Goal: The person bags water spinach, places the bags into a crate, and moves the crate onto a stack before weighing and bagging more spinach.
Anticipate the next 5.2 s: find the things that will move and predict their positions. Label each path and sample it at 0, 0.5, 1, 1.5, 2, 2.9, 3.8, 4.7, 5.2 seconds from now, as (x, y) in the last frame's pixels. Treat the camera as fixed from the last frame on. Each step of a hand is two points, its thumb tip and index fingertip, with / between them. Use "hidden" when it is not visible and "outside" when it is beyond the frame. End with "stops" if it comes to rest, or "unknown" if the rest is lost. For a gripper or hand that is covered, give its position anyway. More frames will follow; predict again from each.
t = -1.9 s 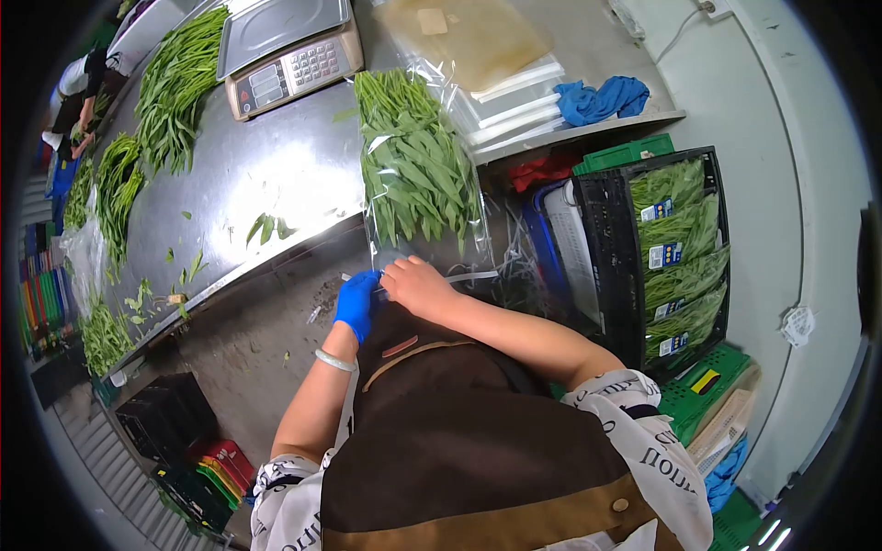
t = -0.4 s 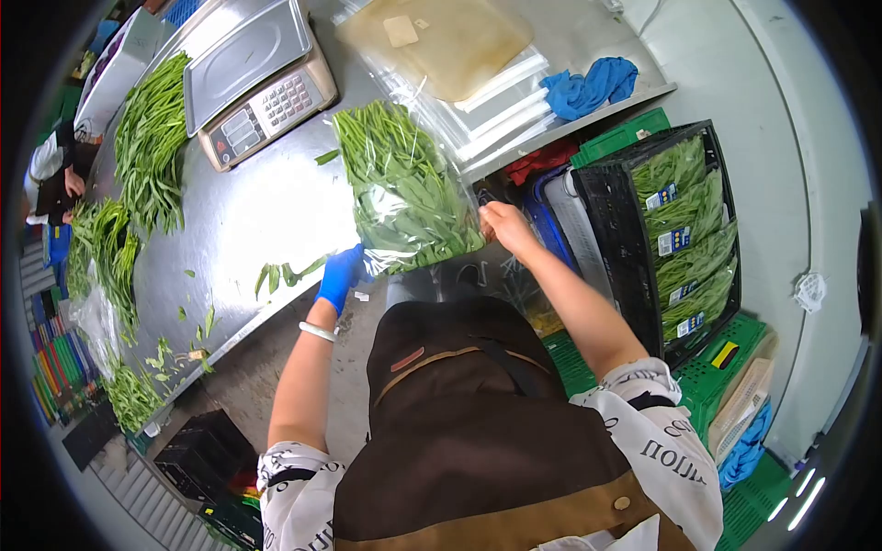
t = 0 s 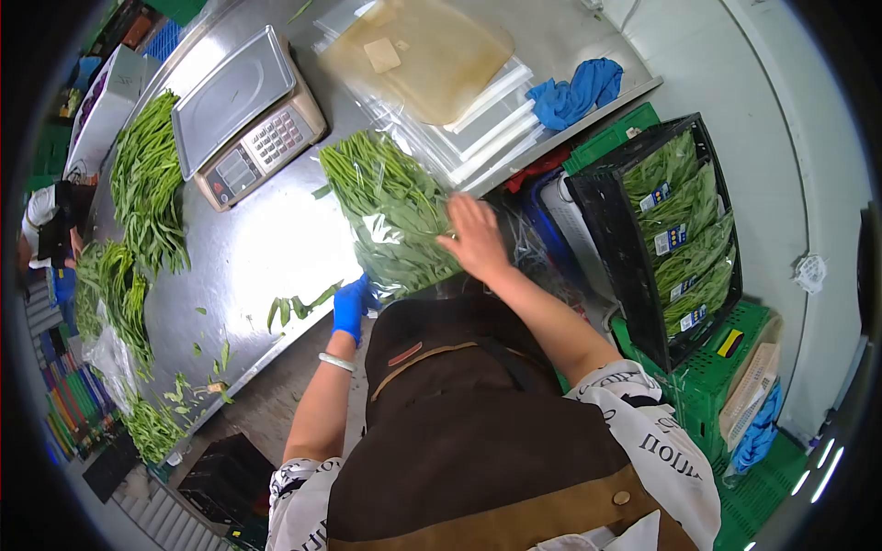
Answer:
labelled bag of water spinach: (391, 216) (386, 200) (587, 144) (704, 208) (697, 200) (665, 177) stops
large pile of water spinach: (149, 182) (149, 182) (149, 182) (149, 182) (149, 182) (149, 182) (139, 191) (125, 241) (173, 298)
left hand: (363, 275)/(371, 292) (346, 262)/(343, 246) (473, 153)/(477, 128) (627, 176)/(621, 157) (520, 244)/(517, 237) (226, 285)/(236, 272) (161, 176)/(164, 174) (144, 230)/(149, 229) (203, 325)/(211, 323)
right hand: (440, 246)/(447, 210) (441, 250)/(434, 234) (651, 198)/(654, 147) (695, 230)/(697, 223) (666, 190)/(687, 178) (303, 273)/(285, 264) (134, 115)/(138, 94) (135, 207)/(136, 190) (166, 239)/(171, 224)

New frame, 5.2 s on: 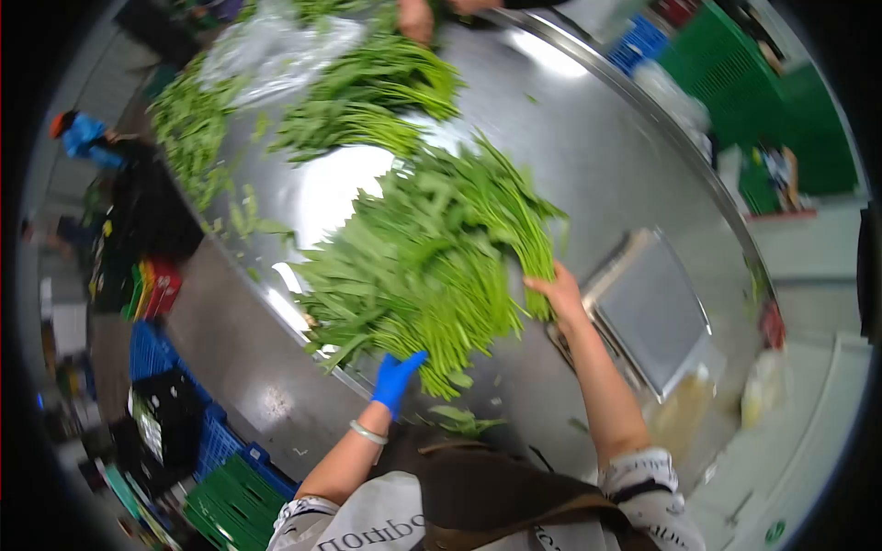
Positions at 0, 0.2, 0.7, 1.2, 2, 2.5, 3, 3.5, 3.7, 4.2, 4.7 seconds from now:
large pile of water spinach: (427, 269) (440, 256) (439, 256) (422, 269) stops
bunch of water spinach: hidden hidden hidden (529, 232) (551, 225) (739, 268) (663, 299) stops
few stalks of water spinach: hidden hidden hidden hidden hidden hidden hidden hidden (534, 246) (517, 225) (734, 291)
left hand: (422, 358)/(419, 350) (430, 392)/(429, 390) (487, 326)/(486, 310) (505, 314)/(510, 299) (519, 291)/(524, 277) (527, 294)/(518, 285) (550, 287)/(554, 286) (504, 352)/(511, 345) (483, 338)/(490, 333) (513, 321)/(519, 308) (509, 317)/(521, 303)
right hand: (525, 284)/(534, 267) (525, 283)/(541, 265) (502, 315)/(521, 280) (551, 297)/(555, 274) (555, 292)/(553, 275) (688, 355)/(695, 330) (657, 387)/(674, 378) (587, 370)/(591, 359) (558, 323)/(565, 313) (539, 302)/(549, 298) (683, 354)/(689, 360)

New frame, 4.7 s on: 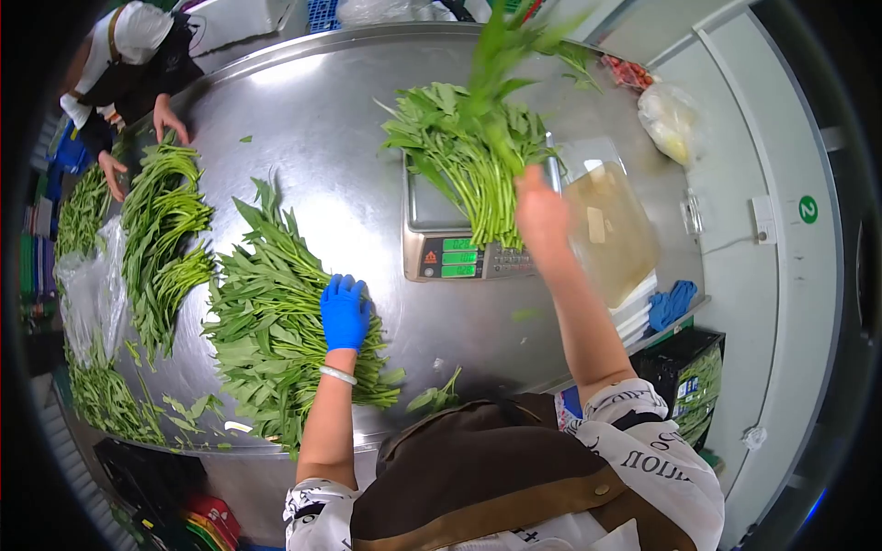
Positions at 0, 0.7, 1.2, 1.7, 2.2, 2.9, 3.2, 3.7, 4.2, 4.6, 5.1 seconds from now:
yellowish plastic wrapping sheet: (609, 234) (609, 234) (612, 237) (594, 258) stops
few stalks of water spinach: hidden hidden hidden hidden hidden (275, 297) (265, 313) (320, 342) (476, 109) hidden hidden
left hand: (366, 304)/(361, 285) (376, 310)/(368, 293) (386, 194)/(374, 178) (389, 155)/(389, 138) (466, 313)/(470, 296) (460, 354)/(454, 355) (470, 354)/(464, 352) (399, 323)/(407, 318) (491, 367)/(488, 360) (413, 286)/(408, 264) (497, 154)/(465, 157)
right hand: (517, 185)/(528, 183) (583, 286)/(596, 271) (590, 269)/(594, 263) (426, 155)/(426, 147) (368, 229)/(362, 218) (321, 313)/(325, 302) (319, 314)/(315, 301) (375, 310)/(366, 303) (523, 190)/(529, 168) (572, 190)/(566, 188) (499, 167)/(501, 163)

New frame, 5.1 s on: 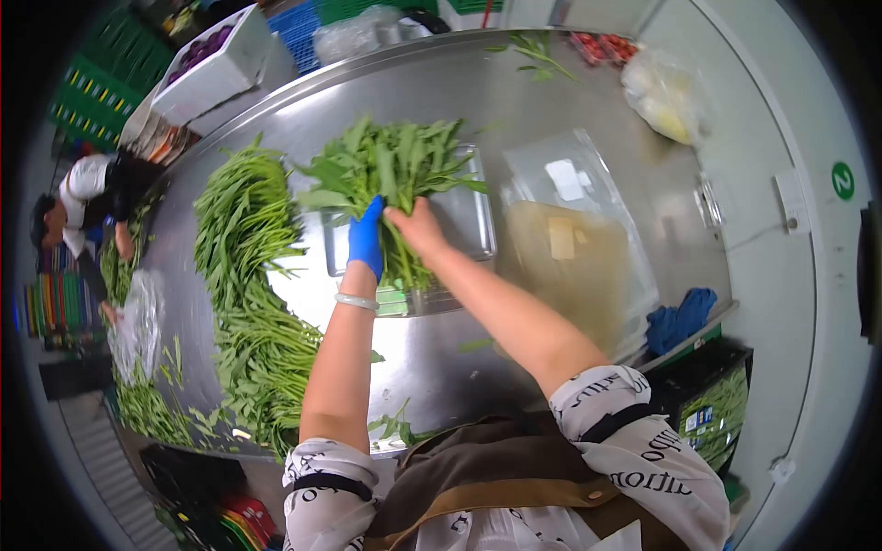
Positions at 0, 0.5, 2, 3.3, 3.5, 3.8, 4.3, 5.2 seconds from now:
bunch of water spinach: (389, 190) (578, 245) (587, 326) (637, 425) (623, 422) (622, 422) (617, 394) (564, 367)
clear plastic bag with label: hidden hidden (586, 291) (564, 281) (564, 278) (573, 286) (631, 312) (566, 338)
yellowish plastic wrapping sheet: (568, 273) (568, 273) (553, 326) (626, 424) (611, 422) (608, 422) (589, 381) (530, 313)
left hand: (379, 198)/(369, 201) (570, 291)/(553, 275) (548, 364)/(545, 326) (586, 352)/(587, 350) (578, 344)/(581, 341) (592, 340)/(595, 336) (654, 357)/(658, 355) (532, 370)/(542, 377)
right hand: (387, 209)/(409, 197) (576, 303)/(588, 285) (557, 365)/(560, 359) (654, 434)/(641, 412) (643, 432)/(627, 413) (639, 419)/(621, 418) (645, 364)/(625, 364) (640, 399)/(656, 388)

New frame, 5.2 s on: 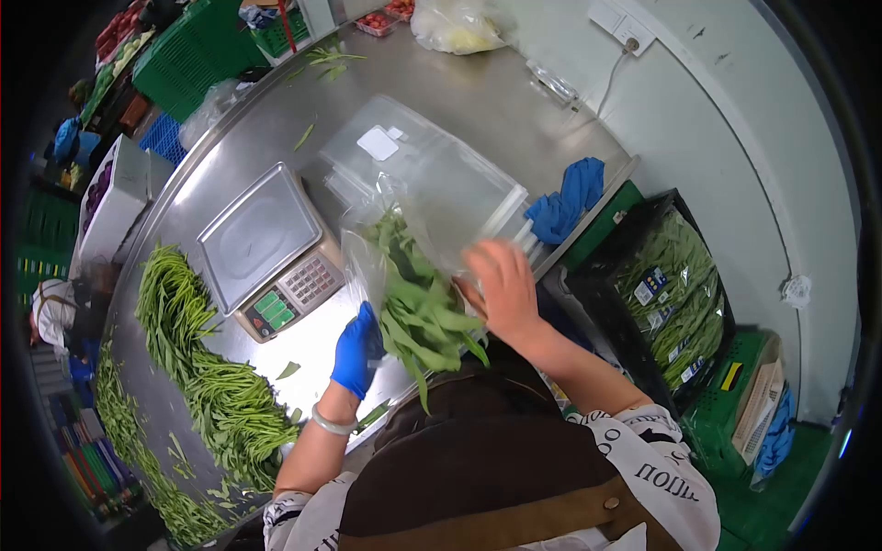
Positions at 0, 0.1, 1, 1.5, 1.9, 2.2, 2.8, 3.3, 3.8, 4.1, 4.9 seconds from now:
bunch of water spinach: (416, 296) (415, 290) (418, 260) (353, 314) (426, 349) (405, 330) (443, 328) (446, 330) (443, 337) (433, 326) (440, 336)
clear plastic bag with label: (407, 269) (405, 267) (429, 268) (408, 346) (444, 345) (412, 300) (447, 330) (449, 332) (447, 337) (438, 328) (437, 331)
yellowish plastic wrapping sheet: (400, 269) (400, 260) (442, 240) (641, 136) (541, 101) (412, 134) stops
left hand: (361, 307)/(384, 312) (349, 298)/(373, 313) (386, 354)/(368, 306) (351, 334)/(395, 372) (383, 377)/(405, 394) (316, 309)/(352, 320) (448, 410)/(458, 409) (447, 423)/(454, 418) (442, 423)/(449, 420) (427, 426)/(424, 416) (413, 394)/(421, 398)
right hand: (463, 284)/(467, 263) (453, 262)/(467, 258) (383, 370)/(385, 355) (801, 427)/(814, 378) (560, 268)/(542, 233) (472, 267)/(466, 247) (533, 363)/(525, 357) (472, 437)/(472, 435) (480, 442)/(480, 435) (581, 402)/(572, 396) (502, 345)/(506, 353)

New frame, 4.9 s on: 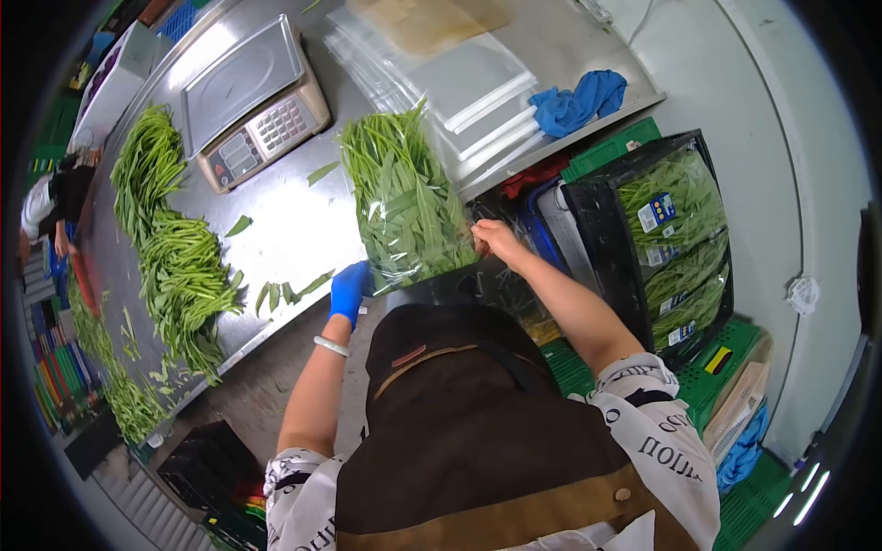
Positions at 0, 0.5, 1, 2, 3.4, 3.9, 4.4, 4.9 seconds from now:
large pile of water spinach: (186, 287) (186, 287) (186, 287) (186, 287) (169, 292) (162, 300) (179, 294) (178, 299)
bunch of water spinach: (405, 200) (402, 192) (489, 162) (713, 263) hidden hidden hidden hidden
clear plastic bag with label: (405, 200) (402, 192) (489, 162) (713, 263) hidden hidden hidden hidden
left hand: (361, 264)/(369, 273) (356, 260)/(365, 268) (380, 198)/(387, 169) (565, 213)/(563, 200) (186, 305)/(193, 296) (183, 304)/(184, 304) (202, 332)/(207, 333) (207, 275)/(210, 270)
right hand: (475, 226)/(478, 237) (464, 235)/(453, 213) (645, 204)/(661, 174) (693, 254)/(722, 248) (179, 244)/(188, 223) (178, 297)/(172, 271) (199, 253)/(202, 237) (196, 256)/(200, 239)

